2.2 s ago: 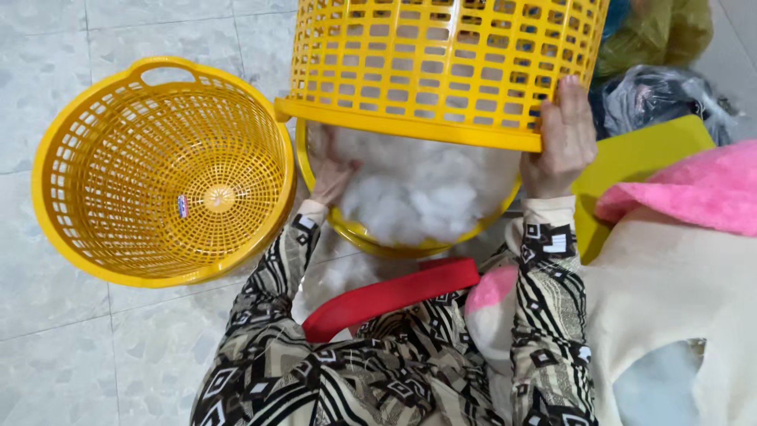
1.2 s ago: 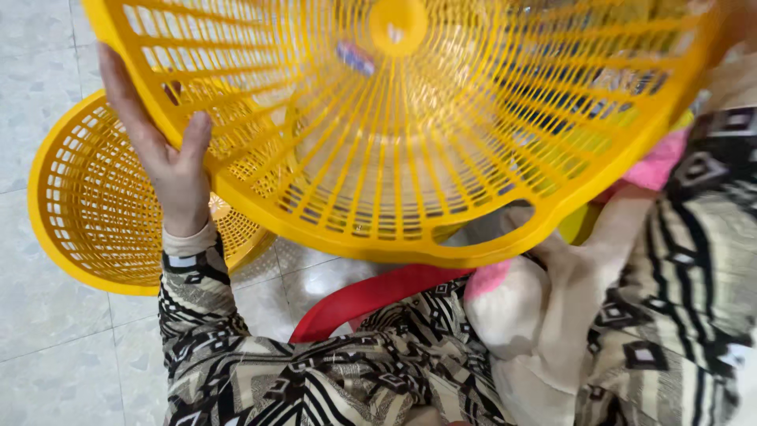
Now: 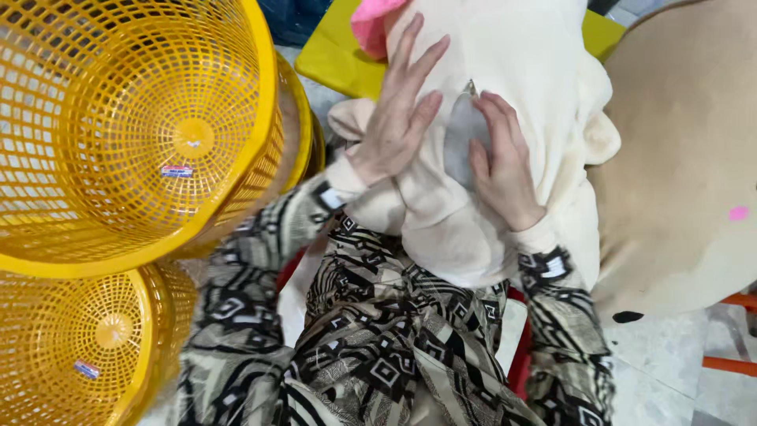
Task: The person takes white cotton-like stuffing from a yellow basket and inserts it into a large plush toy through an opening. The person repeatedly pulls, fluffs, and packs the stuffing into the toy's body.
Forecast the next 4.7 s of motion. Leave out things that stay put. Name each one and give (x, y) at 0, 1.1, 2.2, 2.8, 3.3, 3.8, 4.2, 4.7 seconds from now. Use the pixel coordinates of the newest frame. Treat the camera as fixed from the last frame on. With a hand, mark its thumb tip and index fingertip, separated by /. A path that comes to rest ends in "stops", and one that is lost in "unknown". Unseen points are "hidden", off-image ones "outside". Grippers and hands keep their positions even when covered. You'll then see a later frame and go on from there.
cream plush toy with pink hat: (491, 112) (497, 105) (505, 105) (499, 105) (503, 78) stops
tuft of white stuffing: hidden hidden (471, 128) (444, 117) (299, 100) (270, 97) (243, 126) (226, 99)
left hand: (444, 102)/(440, 47) (486, 202)/(446, 120) (471, 180)/(459, 105) (447, 90)/(442, 91) (277, 133)/(258, 68) outside (153, 191)/(97, 150) (28, 198)/(19, 180)
right hand: (480, 144)/(480, 104) (506, 110)/(520, 123) (450, 196)/(523, 109) (479, 159)/(488, 149) (293, 140)/(274, 51) (241, 112)/(225, 98) (214, 155)/(160, 119) (172, 120)/(167, 121)

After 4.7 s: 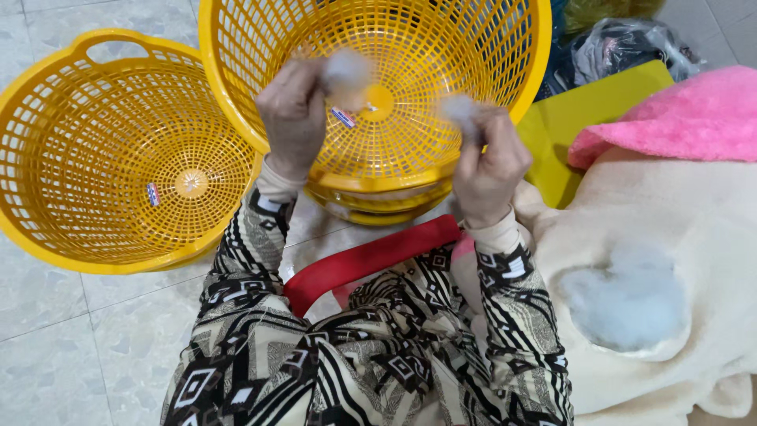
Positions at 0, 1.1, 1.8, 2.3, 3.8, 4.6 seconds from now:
cream plush toy with pink hat: (651, 248) (651, 248) (620, 259) (629, 264) (674, 253) (674, 253)
tuft of white stuffing: (455, 110) (364, 122) stops
tuft of white stuffing: hidden hidden (637, 297) (576, 207) (420, 86) (419, 137)
left hand: (319, 87)/(330, 73) (574, 328)/(684, 274) (655, 301)/(662, 294) (618, 184)/(618, 197) (410, 80)/(417, 49) (401, 129)/(398, 92)
right hand: (473, 121)/(475, 121) (672, 351)/outside (593, 299)/(699, 307) (603, 312)/(713, 316) (426, 109)/(445, 68) (416, 152)/(441, 108)

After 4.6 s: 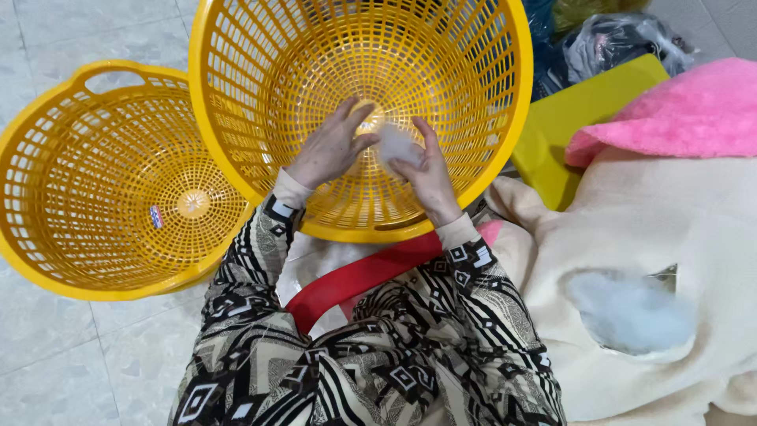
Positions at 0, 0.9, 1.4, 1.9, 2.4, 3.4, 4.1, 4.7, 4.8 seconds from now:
yellow plastic basket: (361, 101) (361, 101) (368, 98) (388, 100) (375, 100) (348, 100) stops
cream plush toy with pink hat: (656, 248) (656, 248) (656, 248) (656, 248) (656, 248) (650, 286) (663, 290) (682, 268) (682, 268)
tuft of white stuffing: (397, 147) (431, 149) (441, 120) (441, 120) (441, 120) (441, 120) (441, 120) hidden hidden
tuft of white stuffing: hidden hidden hidden hidden hidden (666, 325) (673, 175) (444, 169) (423, 162)
left hand: (376, 143)/(369, 105) (396, 197)/(388, 148) (460, 218)/(453, 201) (551, 160)/(534, 125) (515, 181)/(505, 121) (648, 298)/(655, 292) (653, 167)/(673, 156) (446, 190)/(454, 153) (410, 169)/(423, 157)
right hand: (393, 163)/(415, 117) (429, 151)/(445, 119) (443, 145)/(482, 75) (679, 268)/outside (624, 310)/(714, 294) (597, 315)/(704, 331) (611, 321)/(607, 315) (462, 175)/(460, 137) (443, 160)/(443, 157)

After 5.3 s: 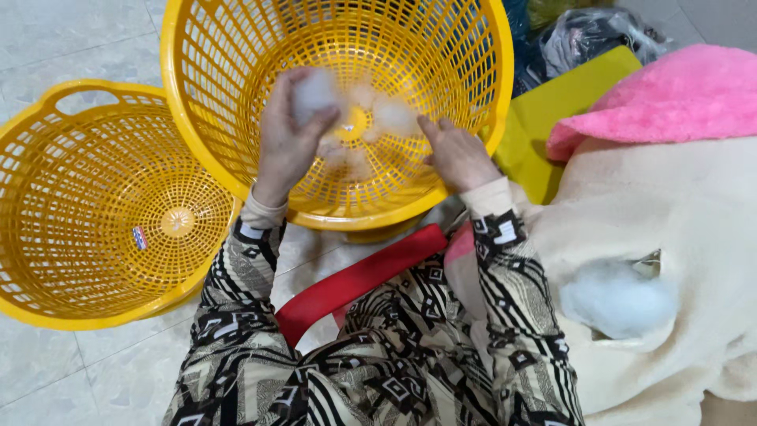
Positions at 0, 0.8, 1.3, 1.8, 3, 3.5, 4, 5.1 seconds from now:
cream plush toy with pink hat: (651, 243) (651, 243) (651, 243) (651, 243) (651, 243) (651, 243) (651, 243) (655, 292)
tuft of white stuffing: (316, 97) (385, 155) (384, 167) (400, 150) (413, 181) (363, 157) stops
left hand: (335, 117)/(311, 78) (380, 152)/(387, 147) (373, 163)/(372, 167) (320, 87)/(323, 79) (314, 201)/(318, 154) (341, 196)/(343, 157) (535, 327)/(581, 290) (621, 325)/(640, 289)
right hand: (422, 151)/(423, 104) (376, 176)/(404, 120) (386, 173)/(374, 164) (391, 163)/(397, 145) (409, 199)/(413, 160) (396, 196)/(413, 142) outside (611, 320)/(655, 294)

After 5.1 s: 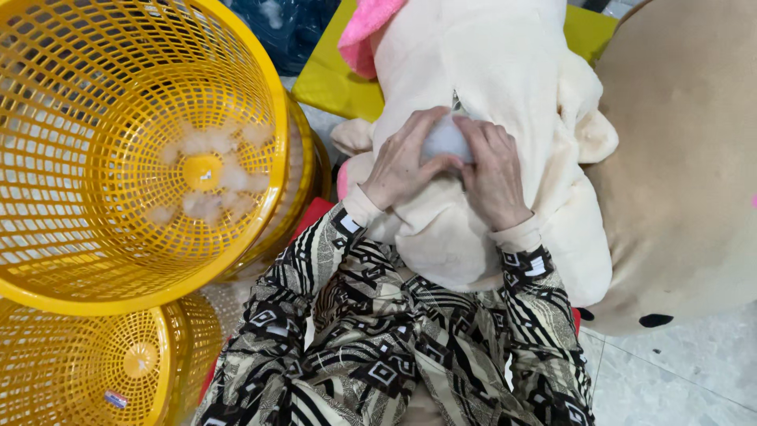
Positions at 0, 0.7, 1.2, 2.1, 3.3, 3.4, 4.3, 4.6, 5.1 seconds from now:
cream plush toy with pink hat: (479, 112) (489, 108) (470, 98) stops
tuft of white stuffing: (445, 140) (313, 112) (253, 143) (214, 189) (210, 186) (196, 175) (220, 170) stops
left hand: (450, 159)/(439, 121) (310, 111)/(317, 105) (235, 154)/(223, 130) (184, 196)/(190, 177) outside/(5, 228) outside (204, 227)/(159, 191) (259, 184)/(232, 121) (479, 176)/(469, 107)
right hand: (452, 160)/(457, 116) (486, 163)/(494, 127) (264, 180)/(261, 127) (181, 168)/(167, 166) (213, 188)/(203, 185) (210, 187)/(203, 179) (231, 207)/(201, 175) (341, 219)/(314, 175) (501, 169)/(574, 125)

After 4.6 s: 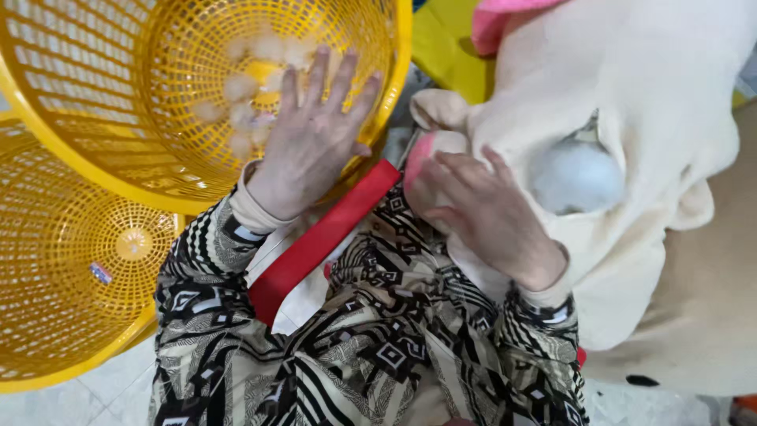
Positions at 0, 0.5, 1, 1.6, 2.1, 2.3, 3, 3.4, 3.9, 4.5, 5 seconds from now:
cream plush toy with pink hat: (597, 136) (597, 136) (583, 148) (602, 118) (602, 118) (602, 118) (602, 118) (602, 118) (602, 118) (602, 118) (592, 134)
tuft of white stuffing: hidden (562, 179) (535, 157) (394, 65) (329, 118) (442, 25) (293, 112) (287, 120) (303, 96) stops
left hand: (361, 155)/(369, 85) (580, 220)/(608, 153) (557, 143)/(569, 135) (399, 52)/(397, 15) (300, 110)/(303, 80) (183, 98)/(182, 79) (248, 118)/(256, 94) (216, 118)/(216, 105) (244, 145)/(209, 95) (445, 176)/(463, 147) (554, 199)/(590, 127)
right hand: (439, 219)/(432, 168) (613, 223)/(700, 206) (564, 193)/(618, 154) (486, 158)/(496, 125) (330, 100)/(309, 91) (393, 9)/outside (289, 130)/(282, 87) (322, 104)/(330, 85) (317, 112)/(304, 78) (665, 148)/outside (583, 209)/(692, 171)

